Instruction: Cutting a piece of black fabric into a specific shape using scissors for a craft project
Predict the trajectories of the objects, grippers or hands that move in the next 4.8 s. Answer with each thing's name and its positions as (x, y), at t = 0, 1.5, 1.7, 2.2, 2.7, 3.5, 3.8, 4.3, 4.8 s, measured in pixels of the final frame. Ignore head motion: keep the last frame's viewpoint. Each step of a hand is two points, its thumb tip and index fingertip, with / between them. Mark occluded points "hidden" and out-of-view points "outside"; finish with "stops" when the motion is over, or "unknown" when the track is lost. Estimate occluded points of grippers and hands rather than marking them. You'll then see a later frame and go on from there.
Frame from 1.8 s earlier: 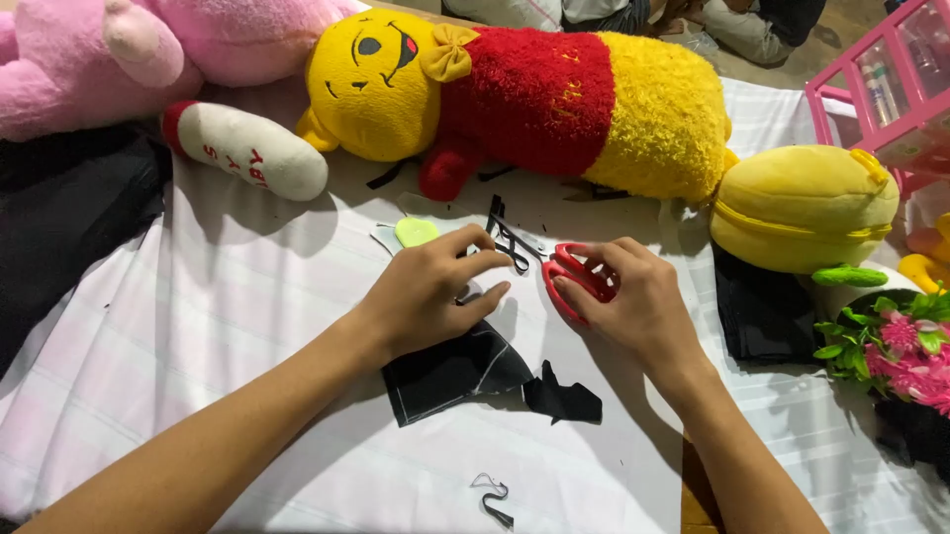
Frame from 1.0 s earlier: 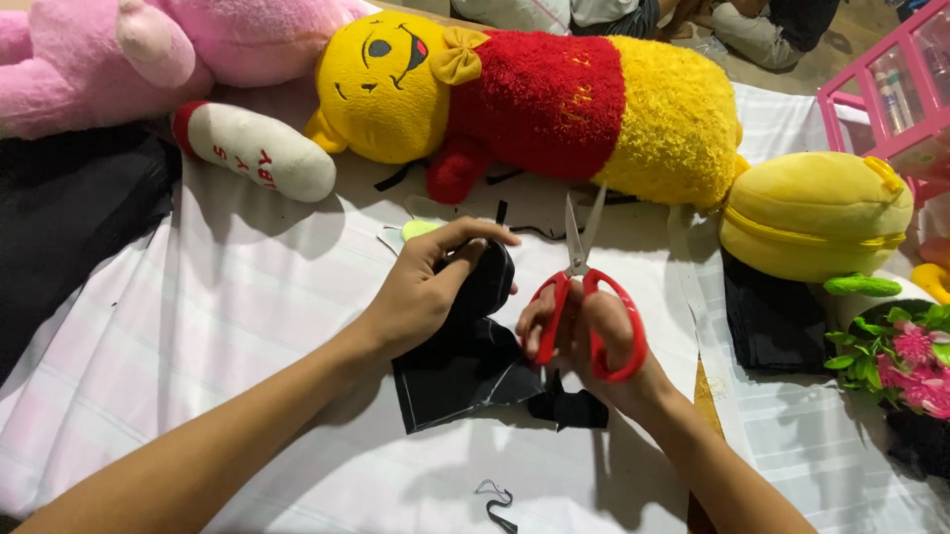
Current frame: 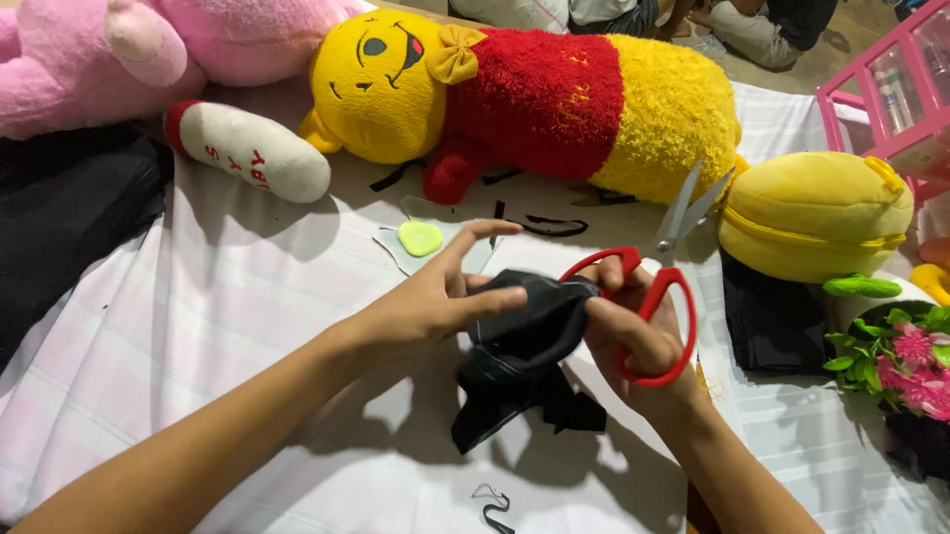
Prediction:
red-handled scissors: (653, 267) (633, 273) (635, 273) (624, 274) (625, 276) (580, 366) (583, 366) (581, 369) (576, 373)
chalk-marked black fabric piece: (520, 334) (511, 327) (511, 331) (496, 329) (491, 336) (467, 337) (464, 339) (464, 321) (464, 324)
left hand: (525, 312)/(527, 239) (484, 259)/(522, 248) (507, 278)/(528, 249) (490, 268)/(508, 260) (517, 308)/(522, 260) (471, 334)/(510, 273) (466, 328)/(508, 265) (463, 344)/(508, 276) (466, 355)/(516, 291)
right hand: (593, 303)/(611, 283) (560, 314)/(583, 290) (560, 315)/(583, 290) (555, 317)/(567, 289) (577, 317)/(574, 296) (568, 410)/(595, 401) (579, 409)/(599, 403) (578, 410)/(605, 406) (569, 410)/(612, 409)

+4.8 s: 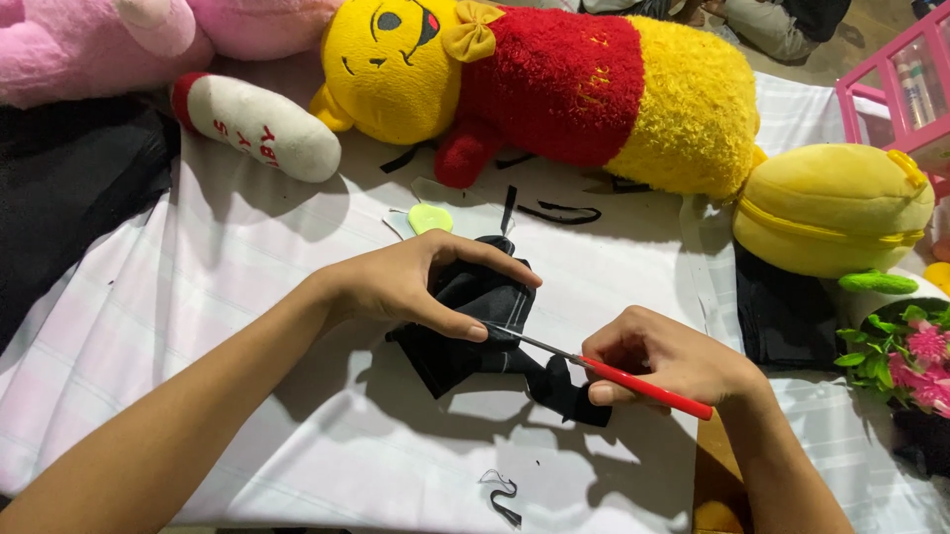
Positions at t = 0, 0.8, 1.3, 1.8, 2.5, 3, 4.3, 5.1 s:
red-handled scissors: (588, 362) (590, 363) (589, 365) (598, 363) (579, 324) (569, 313) stops
left hand: (480, 340)/(531, 276) (479, 345)/(532, 280) (478, 348)/(533, 280) (485, 334)/(530, 269) (505, 256)/(496, 182) (515, 265)/(506, 186) (520, 270)/(510, 186) (525, 281)/(521, 195)
right hand: (580, 398)/(623, 399) (582, 398)/(624, 401) (581, 397)/(628, 400) (586, 392)/(629, 397) (562, 349)/(577, 378) (555, 328)/(569, 366) (549, 330)/(574, 367) (547, 327)/(572, 369)

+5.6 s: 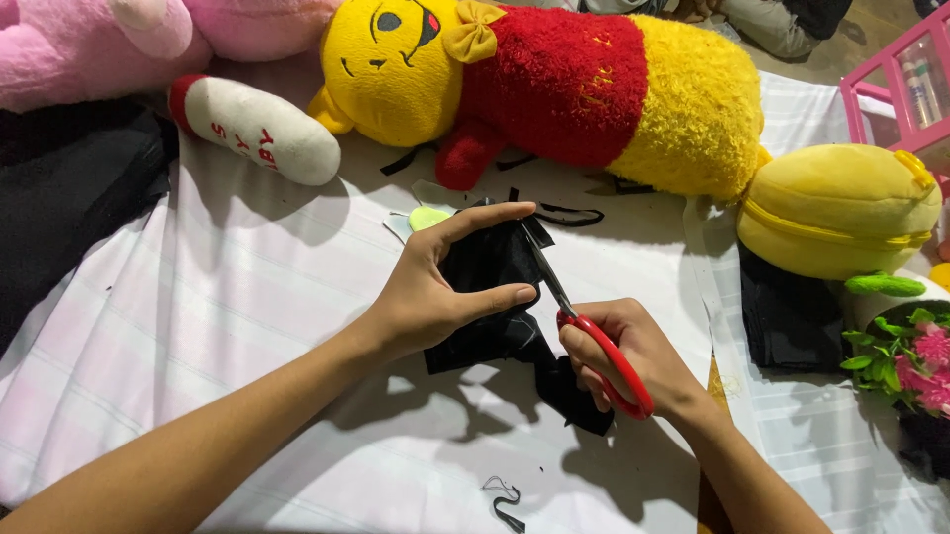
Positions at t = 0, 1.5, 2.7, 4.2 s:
red-handled scissors: (570, 314) (621, 279) (622, 283) (576, 327)
chalk-marked black fabric piece: (490, 282) (507, 319) (500, 311) (495, 313)
left hand: (534, 295)/(529, 199) (526, 295)/(531, 222) (528, 281)/(534, 242) (523, 276)/(519, 210)
right hand: (554, 333)/(573, 372) (586, 294)/(568, 283) (583, 294)/(577, 303) (561, 345)/(583, 383)

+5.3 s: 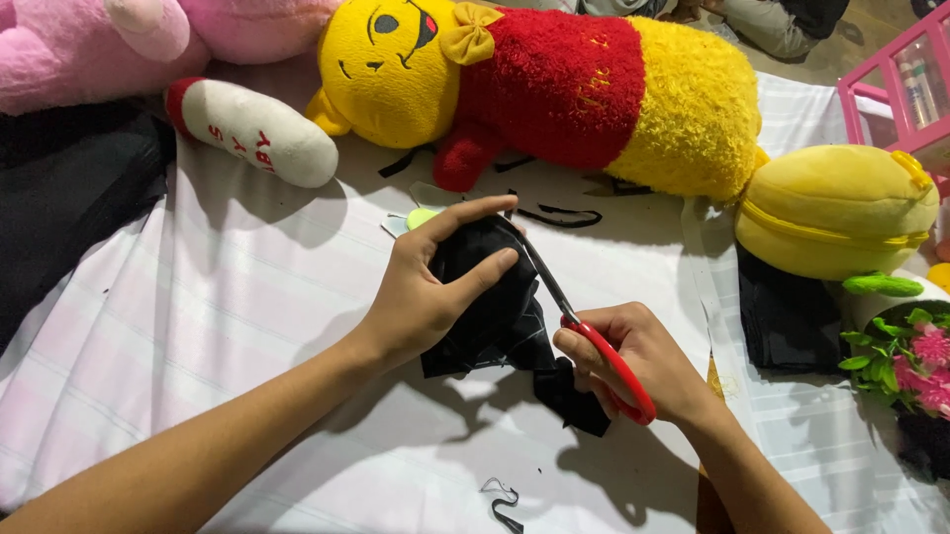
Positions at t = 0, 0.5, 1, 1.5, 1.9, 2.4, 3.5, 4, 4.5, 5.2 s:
red-handled scissors: (574, 322) (591, 310) (595, 308) (584, 336) (592, 332) (586, 333) (581, 334) (581, 331) (577, 331) (571, 327)
left hand: (514, 255)/(510, 193) (491, 244)/(484, 195) (508, 252)/(516, 233) (518, 274)/(518, 226) (515, 267)/(511, 207) (523, 279)/(520, 211) (529, 303)/(533, 227) (519, 275)/(532, 213) (530, 292)/(538, 219) (529, 288)/(533, 214)
right hand: (550, 337)/(584, 378) (575, 317)/(585, 368) (581, 321)/(576, 360) (565, 361)/(589, 390) (570, 356)/(595, 385) (565, 359)/(595, 389) (563, 361)/(604, 392) (566, 351)/(599, 394) (561, 348)/(592, 391) (549, 344)/(589, 389)

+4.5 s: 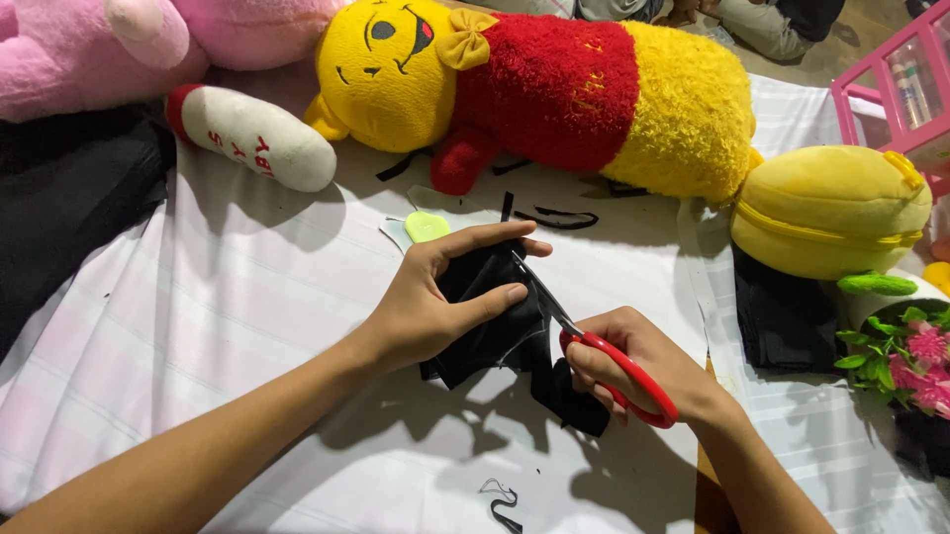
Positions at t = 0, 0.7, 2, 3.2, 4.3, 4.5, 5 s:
left hand: (526, 293)/(533, 220) (525, 289)/(528, 215) (502, 253)/(505, 224) (524, 296)/(527, 234) (529, 306)/(532, 237) stops

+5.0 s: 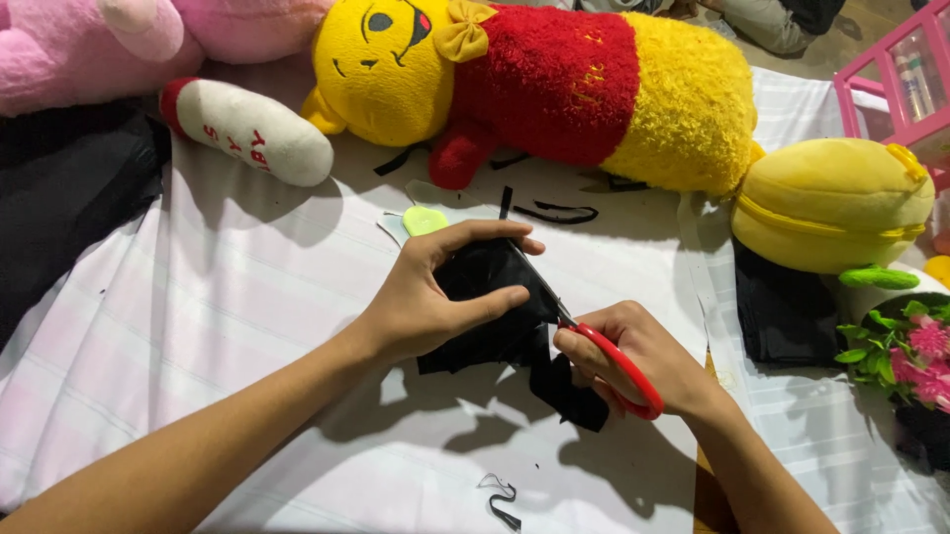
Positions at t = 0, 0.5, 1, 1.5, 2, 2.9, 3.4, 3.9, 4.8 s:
red-handled scissors: (573, 325) (590, 318) (589, 288) (640, 266) (614, 278) (581, 328) (578, 326) (575, 326) (597, 283)
chalk-marked black fabric piece: (490, 323) (483, 301) (494, 310) (510, 297) (492, 314) (484, 304) (481, 311) (481, 310) (504, 311)
left hand: (529, 300)/(532, 227) (485, 238)/(480, 219) (530, 313)/(522, 231) (524, 310)/(519, 258) (513, 285)/(525, 266) (507, 261)/(506, 222) (509, 272)/(513, 231) (510, 270)/(513, 225) (533, 329)/(534, 239)
right hand: (551, 339)/(595, 385) (585, 313)/(604, 384) (541, 314)/(538, 308) (573, 300)/(574, 287) (556, 304)/(558, 301) (570, 349)/(592, 386) (558, 346)/(596, 383) (553, 348)/(596, 386) (548, 315)/(550, 310)

